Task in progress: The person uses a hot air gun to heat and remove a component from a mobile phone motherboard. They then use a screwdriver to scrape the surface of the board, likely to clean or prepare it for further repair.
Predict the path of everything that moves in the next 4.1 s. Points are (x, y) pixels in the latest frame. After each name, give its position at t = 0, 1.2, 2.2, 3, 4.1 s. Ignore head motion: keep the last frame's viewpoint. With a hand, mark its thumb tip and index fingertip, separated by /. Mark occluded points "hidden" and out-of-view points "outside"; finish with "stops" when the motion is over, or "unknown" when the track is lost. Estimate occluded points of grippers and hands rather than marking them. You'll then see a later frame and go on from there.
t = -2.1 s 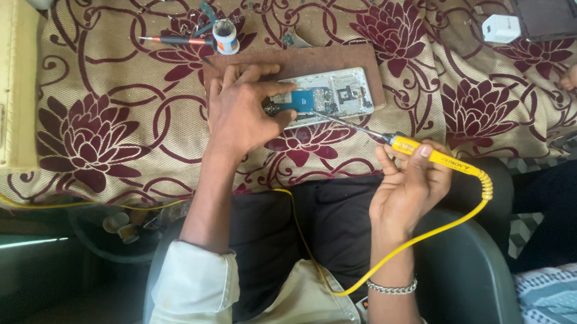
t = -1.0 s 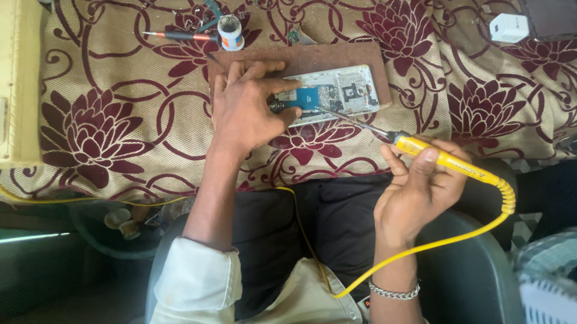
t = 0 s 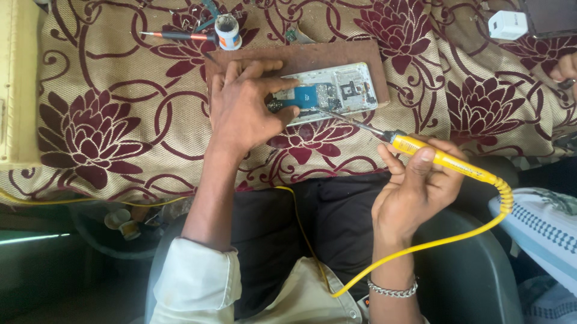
yellow soldering iron: (408, 145) (407, 145) (464, 225) (455, 236) (431, 123)
L-shaped blue circuit board: (306, 96) (306, 88) (314, 78) (314, 78) (342, 47)
left hand: (291, 115)/(292, 84) (291, 111)/(293, 79) outside outside (284, 96)/(282, 80)
right hand: (429, 148)/(431, 141) (426, 144)/(429, 143) (537, 91)/(535, 108) (536, 64)/(551, 68) (454, 121)/(454, 114)

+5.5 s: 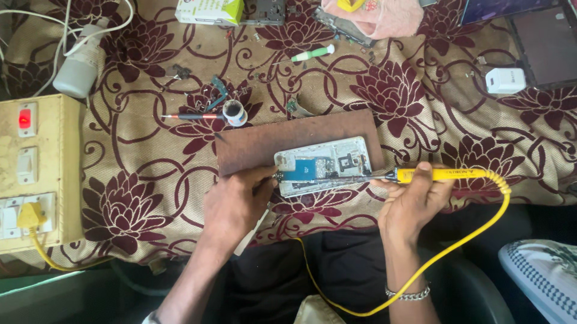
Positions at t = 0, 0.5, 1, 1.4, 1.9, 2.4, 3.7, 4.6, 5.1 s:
yellow soldering iron: (408, 176) (405, 166) (406, 170) (406, 191) (390, 217) (384, 218) (383, 199) (390, 195) (389, 195)
L-shaped blue circuit board: (306, 169) (306, 173) (303, 163) (304, 163) (302, 161) (300, 155) (294, 151) stops
left hand: (274, 183)/(272, 169) (272, 183)/(273, 167) (278, 185)/(273, 166) (278, 187)/(273, 166) (287, 202)/(272, 160) (295, 207)/(269, 155) (299, 205)/(265, 157) (279, 179)/(265, 158) (276, 178)/(269, 161)
right hand: (425, 165)/(428, 165) (422, 156)/(423, 154) (429, 162)/(429, 158) (424, 189)/(433, 187) (402, 218)/(418, 217) (391, 222)/(413, 222) (393, 206)/(398, 196) (404, 202)/(410, 191) (401, 203)/(409, 193)

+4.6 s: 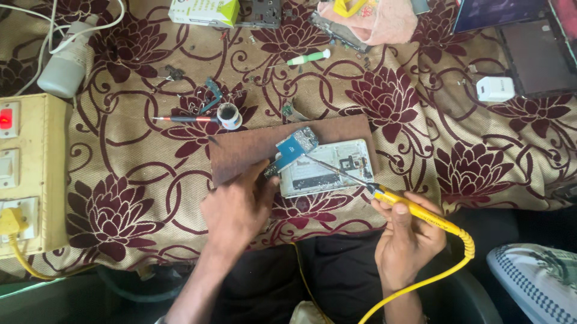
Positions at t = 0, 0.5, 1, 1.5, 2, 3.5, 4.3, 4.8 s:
yellow soldering iron: (388, 196) (386, 196) (387, 196) (387, 197) (388, 198) (414, 198) (420, 202) (400, 184)
L-shaped blue circuit board: (290, 149) (292, 149) (295, 151) (295, 151) (293, 151) (262, 123) (255, 125) (255, 125)
white phone frame: (325, 168) (325, 168) (325, 168) (325, 168) (325, 168) (325, 168) (329, 191) (337, 192)
wide blue circuit board with shiny metal back: hidden hidden hidden hidden hidden (275, 165) (313, 165) (313, 169)
left hand: (277, 180)/(262, 159) (274, 180)/(266, 162) (275, 179)/(266, 163) (274, 179)/(267, 163) (272, 177)/(264, 164) (238, 107)/(242, 111) (285, 157)/(283, 132) (282, 165)/(280, 144)
right hand: (401, 203)/(407, 193) (399, 205)/(406, 194) (402, 204)/(408, 194) (401, 204)/(410, 196) (404, 204)/(410, 197) (436, 205)/(437, 195) (440, 209)/(436, 202) (412, 193)/(419, 184)

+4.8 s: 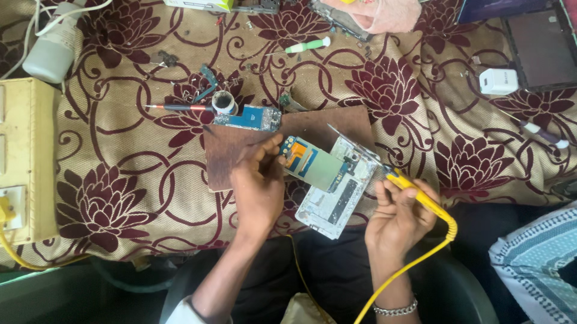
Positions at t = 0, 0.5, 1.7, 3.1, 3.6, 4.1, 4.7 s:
yellow soldering iron: (399, 181) (394, 175) (408, 180) (412, 182) (418, 178) (433, 145) (428, 143)
white phone frame: (338, 189) (345, 186) (322, 137) stops
wide blue circuit board with shiny metal back: (312, 164) (307, 221) (292, 210) (311, 143) stops
left hand: (280, 159)/(279, 138) (276, 215)/(270, 207) (265, 193)/(261, 183) (275, 156)/(288, 152) (297, 174)/(287, 126) (306, 175)/(292, 129) (300, 168)/(292, 135)
right hand: (412, 190)/(419, 181) (401, 184)/(408, 178) (427, 190)/(421, 178) (435, 187)/(416, 183) (444, 182)/(424, 180) (463, 134)/(445, 140) (456, 132)/(440, 139)

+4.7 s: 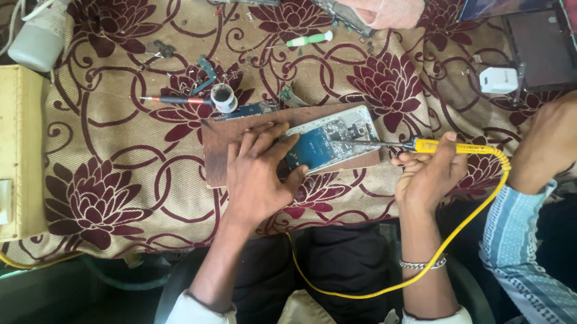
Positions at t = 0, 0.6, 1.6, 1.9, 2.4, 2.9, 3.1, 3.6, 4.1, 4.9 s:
yellow soldering iron: (427, 146) (429, 147) (426, 148) (427, 149) (428, 149) (431, 148) (435, 146) (445, 145) (438, 146) (438, 150)
right hand: (456, 135)/(439, 142) (456, 136)/(441, 142) (456, 139)/(440, 145) (456, 141)/(443, 144) (458, 141)/(444, 144) (461, 144)/(445, 143) (458, 149)/(448, 142) (476, 152)/(460, 142) (471, 150)/(453, 138) (472, 152)/(453, 144)

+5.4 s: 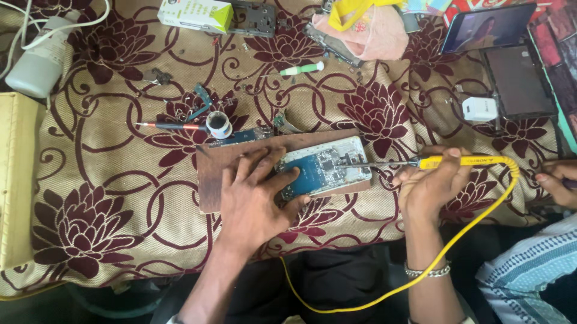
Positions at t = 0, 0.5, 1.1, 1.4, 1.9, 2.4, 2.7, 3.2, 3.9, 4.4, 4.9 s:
yellow soldering iron: (431, 162) (428, 161) (428, 156) (428, 156) (429, 157) (427, 156) (425, 154) (423, 152) (418, 148) stops
right hand: (459, 150)/(452, 149) (454, 149)/(446, 150) (457, 148)/(445, 146) (455, 149)/(447, 144) (459, 146)/(444, 147) (456, 147)/(443, 147) (452, 144)/(441, 144) (449, 143)/(437, 142) (444, 143)/(430, 140) (442, 143)/(431, 140) (440, 138)/(429, 141)

